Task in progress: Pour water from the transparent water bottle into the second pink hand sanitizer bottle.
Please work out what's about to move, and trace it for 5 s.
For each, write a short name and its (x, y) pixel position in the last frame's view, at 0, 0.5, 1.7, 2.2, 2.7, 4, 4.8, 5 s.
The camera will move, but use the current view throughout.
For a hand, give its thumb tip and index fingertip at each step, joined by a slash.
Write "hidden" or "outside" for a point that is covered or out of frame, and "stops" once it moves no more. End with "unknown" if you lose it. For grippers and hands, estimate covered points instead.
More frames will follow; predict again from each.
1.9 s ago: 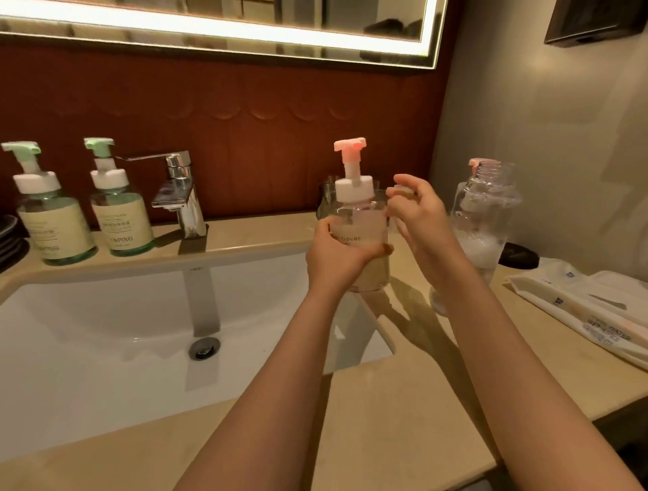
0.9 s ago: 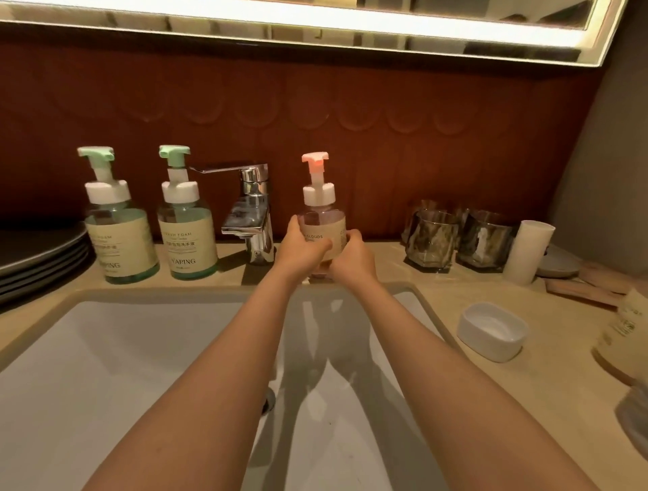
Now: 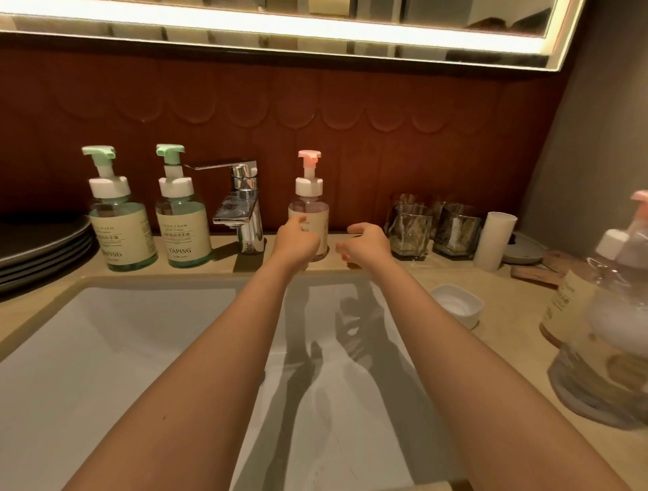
pink sanitizer bottle: (577, 299) (577, 299) hidden (508, 248) (390, 310) (354, 338) (353, 341) (353, 343)
pink pump head with white collar: (628, 231) (628, 231) hidden (518, 161) (395, 211) (357, 259) (363, 265) (363, 269)
left hand: (311, 240)/(310, 215) (455, 232)/(459, 207) (575, 268)/(573, 238) (540, 228)/(477, 190) (420, 280)/(372, 239) (384, 313)/(331, 280) (369, 319)/(331, 283) (378, 326)/(330, 285)
right hand: (335, 248)/(347, 230) (469, 231)/(468, 204) (582, 193)/(587, 176) (495, 119)/(515, 60) (369, 219)/(397, 197) (352, 281)/(381, 231) (324, 281)/(395, 242) (333, 285)/(384, 250)

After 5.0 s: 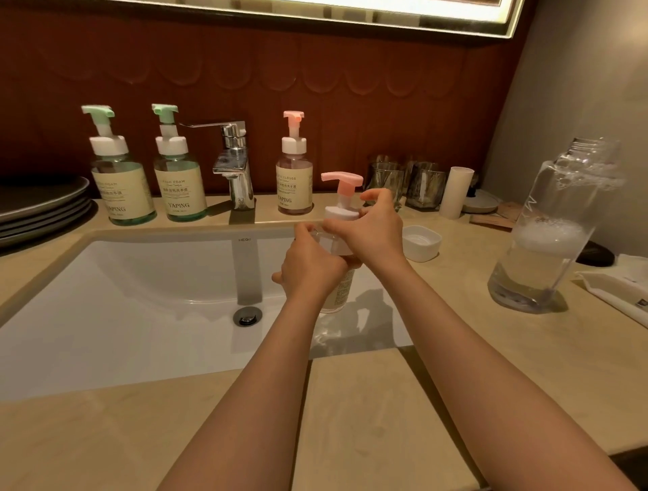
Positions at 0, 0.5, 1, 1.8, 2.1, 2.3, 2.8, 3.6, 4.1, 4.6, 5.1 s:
pink sanitizer bottle: (336, 269) (338, 268) (341, 266) (349, 240) (350, 234) (368, 229) (417, 227) (492, 273) stops
pink pump head with white collar: (342, 202) (336, 199) (344, 187) (411, 192) (416, 253) (429, 255) (458, 255) hidden hidden hidden hidden
transparent water bottle: (550, 228) (550, 228) (550, 228) (550, 228) (550, 228) (550, 228) (550, 228) (573, 228) (633, 227) outside outside
left hand: (355, 252)/(315, 224) (352, 248)/(317, 222) (362, 250)/(321, 224) (370, 217)/(316, 205) (377, 214)/(321, 195) (395, 211)/(338, 187) (451, 210)/(389, 181) (541, 257)/(473, 204) (544, 272)/(478, 213) stops
right hand: (318, 218)/(359, 191) (317, 219)/(345, 196) (330, 201)/(356, 179) (407, 215)/(417, 174) (422, 267)/(408, 236) (440, 264)/(426, 236) (478, 220)/(464, 183) (532, 203)/(582, 173) (563, 241)/(600, 165) (589, 235)/(611, 149) (597, 229)/(609, 144)

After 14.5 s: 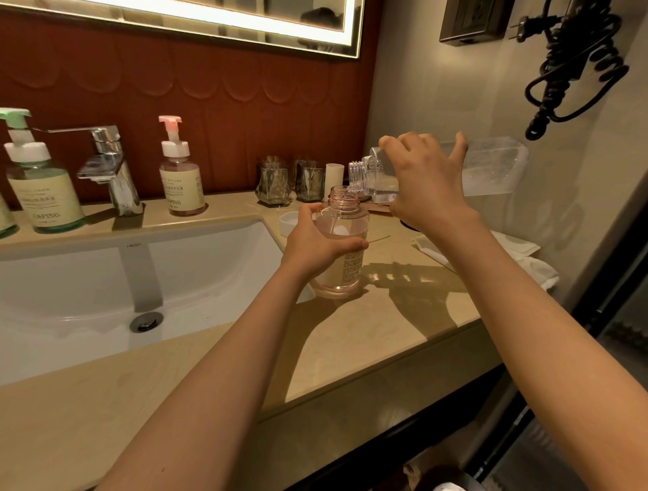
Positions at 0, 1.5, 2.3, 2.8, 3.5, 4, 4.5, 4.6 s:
transparent water bottle: (439, 170) (436, 164) (434, 150) (430, 143) (426, 125) (419, 112) (417, 104) (417, 104)
right hand: (397, 186)/(381, 136) (397, 182)/(374, 134) (394, 176)/(366, 132) (393, 170)/(361, 132) (384, 163)/(354, 133) (375, 152)/(346, 131) stops

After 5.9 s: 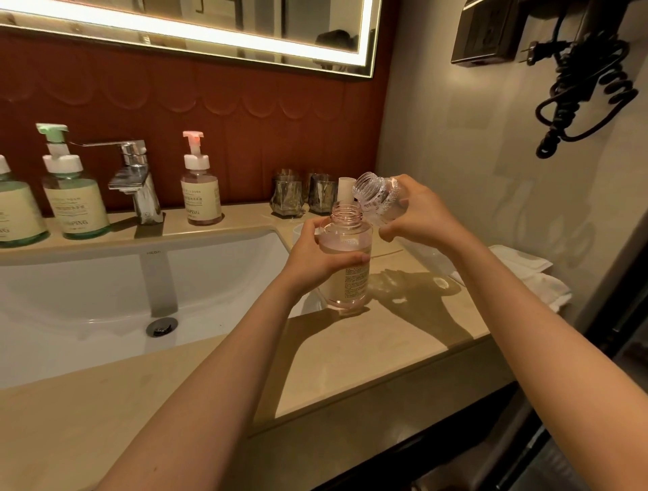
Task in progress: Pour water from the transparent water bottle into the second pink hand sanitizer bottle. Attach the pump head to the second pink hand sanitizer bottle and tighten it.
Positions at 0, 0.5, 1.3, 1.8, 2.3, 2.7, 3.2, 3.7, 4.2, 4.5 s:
pink sanitizer bottle: (345, 258) (346, 263) (306, 244) (271, 249) (243, 260) (238, 263) (264, 250) (306, 246) (324, 248) (324, 248)
pink pump head with white collar: hidden hidden (347, 253) (326, 254) (291, 143) (271, 135) (276, 172) (311, 185) (326, 187) (328, 188)
left hand: (366, 255)/(331, 219) (366, 254)/(334, 217) (329, 237)/(302, 215) (295, 242)/(262, 215) (270, 254)/(235, 224) (264, 257)/(226, 226) (286, 244)/(259, 217) (328, 236)/(303, 213) (344, 238)/(316, 215) (342, 240)/(318, 217)
right hand: (380, 237)/(378, 190) (378, 210)/(413, 181) (365, 213)/(350, 193) (330, 263)/(328, 244) (273, 164)/(287, 128) (251, 156)/(270, 127) (255, 192)/(269, 169) (289, 203)/(309, 183) (314, 210)/(325, 183) (304, 202)/(338, 192)

